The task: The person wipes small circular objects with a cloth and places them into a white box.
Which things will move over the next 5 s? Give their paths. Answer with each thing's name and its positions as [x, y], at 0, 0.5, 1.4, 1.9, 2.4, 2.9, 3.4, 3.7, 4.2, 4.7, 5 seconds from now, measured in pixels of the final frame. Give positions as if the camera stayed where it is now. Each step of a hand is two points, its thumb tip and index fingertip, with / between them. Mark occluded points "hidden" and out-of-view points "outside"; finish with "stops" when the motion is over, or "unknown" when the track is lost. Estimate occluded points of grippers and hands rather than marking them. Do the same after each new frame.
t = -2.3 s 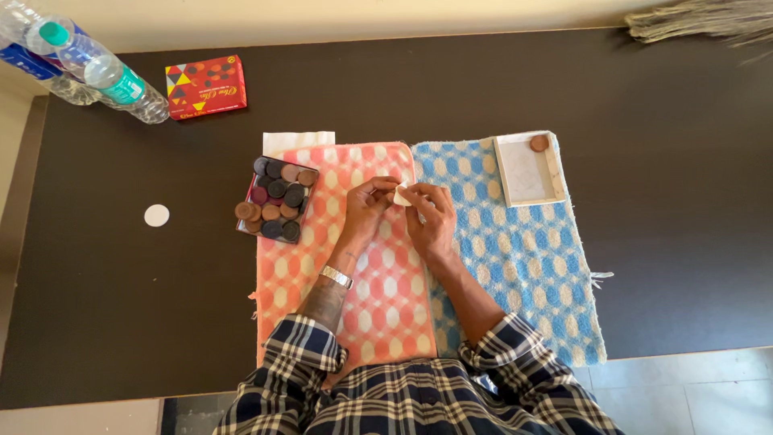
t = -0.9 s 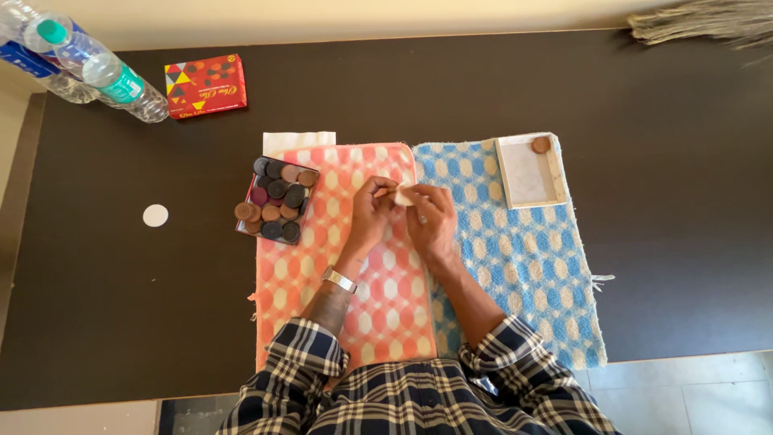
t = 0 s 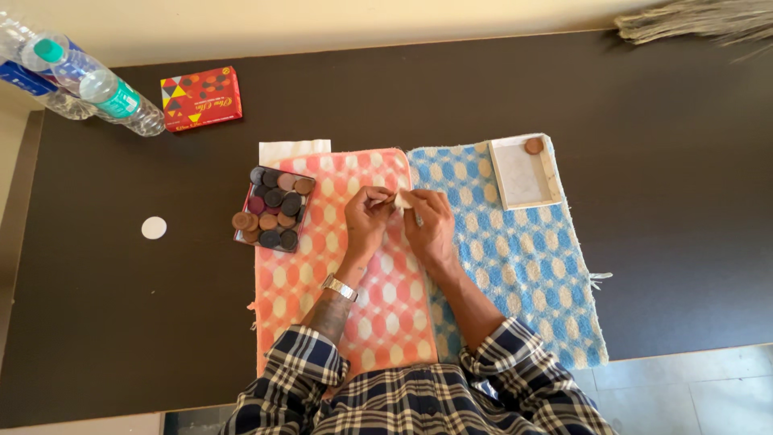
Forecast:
left hand: [393, 201]/[387, 199] [392, 201]/[386, 198] [393, 203]/[387, 201] [395, 201]/[389, 199] [395, 201]/[392, 195] [387, 191]/[395, 189] [388, 191]/[399, 197] [386, 192]/[392, 201] [394, 197]/[398, 178] stops

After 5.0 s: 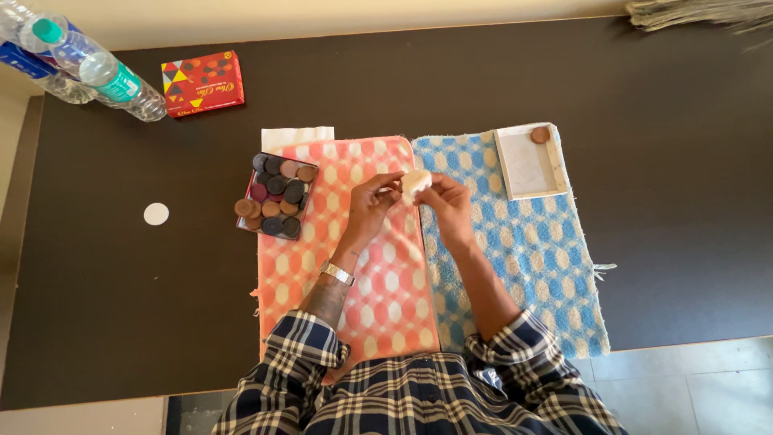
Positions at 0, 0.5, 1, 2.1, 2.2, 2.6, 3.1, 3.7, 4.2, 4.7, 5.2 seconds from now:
crumpled white wiping cloth: [414, 185] [452, 185] [456, 193] stops
brown carrom coin: [402, 182] [400, 179] [402, 180] [527, 138] [525, 137] [521, 134] [519, 136] stops
brown carrom coin: [289, 168] [289, 168] [289, 168] [289, 168] [289, 168] [289, 168] [289, 168] [289, 168] [274, 171] [301, 176] [330, 180]
brown carrom coin: [269, 208] [269, 208] [269, 208] [269, 208] [269, 208] [269, 208] [269, 208] [269, 208] [269, 208] [301, 209] [332, 209]
left hand: [399, 191]/[402, 173] [399, 190]/[398, 171] [404, 192]/[403, 173] [436, 195]/[434, 182] [430, 195]/[428, 184] [423, 200]/[422, 191] [424, 202]/[422, 194] [265, 186]/[252, 168] [244, 217]/[234, 189] [263, 204]/[257, 186] [287, 202]/[291, 186]
right hand: [419, 188]/[414, 180] [458, 185]/[461, 173] [464, 190]/[469, 188] [535, 140]/[542, 139] [533, 138]/[539, 138] [530, 137]/[537, 137] [523, 139]/[538, 133] [360, 176]/[360, 155] [290, 175]/[269, 166] [290, 179]/[281, 171] [315, 164]/[309, 161]

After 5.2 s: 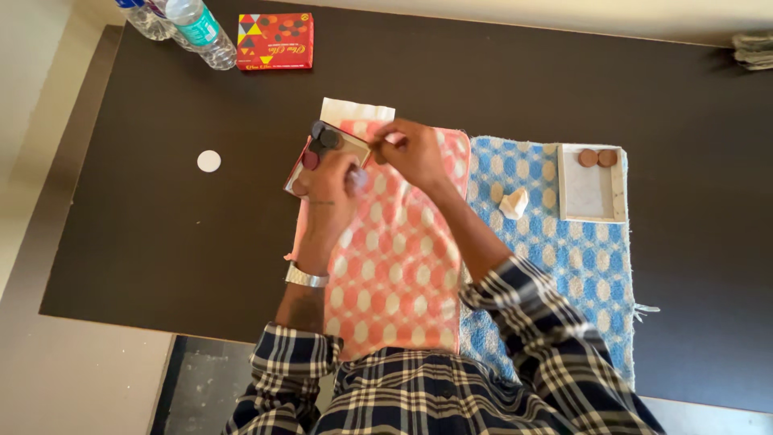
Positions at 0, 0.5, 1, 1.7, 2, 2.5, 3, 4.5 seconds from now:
crumpled white wiping cloth: [515, 203] [515, 203] [515, 203] [515, 203] [515, 203] [509, 200] [540, 189] [467, 193]
brown carrom coin: [379, 153] [433, 195] [438, 194] [440, 196] [452, 199] [466, 202] [465, 199] [457, 188]
brown carrom coin: [394, 163] [423, 175] stops
brown carrom coin: [382, 192] [412, 198] hidden hidden hidden hidden hidden hidden
left hand: [349, 176]/[357, 161] [393, 189]/[398, 169] [405, 181]/[406, 167] [442, 207]/[437, 196] [455, 211]/[452, 194] [472, 216]/[465, 197] [466, 211]/[463, 190] [455, 199]/[463, 176]
right hand: [383, 143]/[378, 139] [434, 183]/[431, 159] [501, 171]/[498, 168] [556, 190]/[548, 180] [576, 189]/[567, 194] [525, 201]/[527, 192] [559, 200]/[564, 181] [477, 197]/[485, 183]

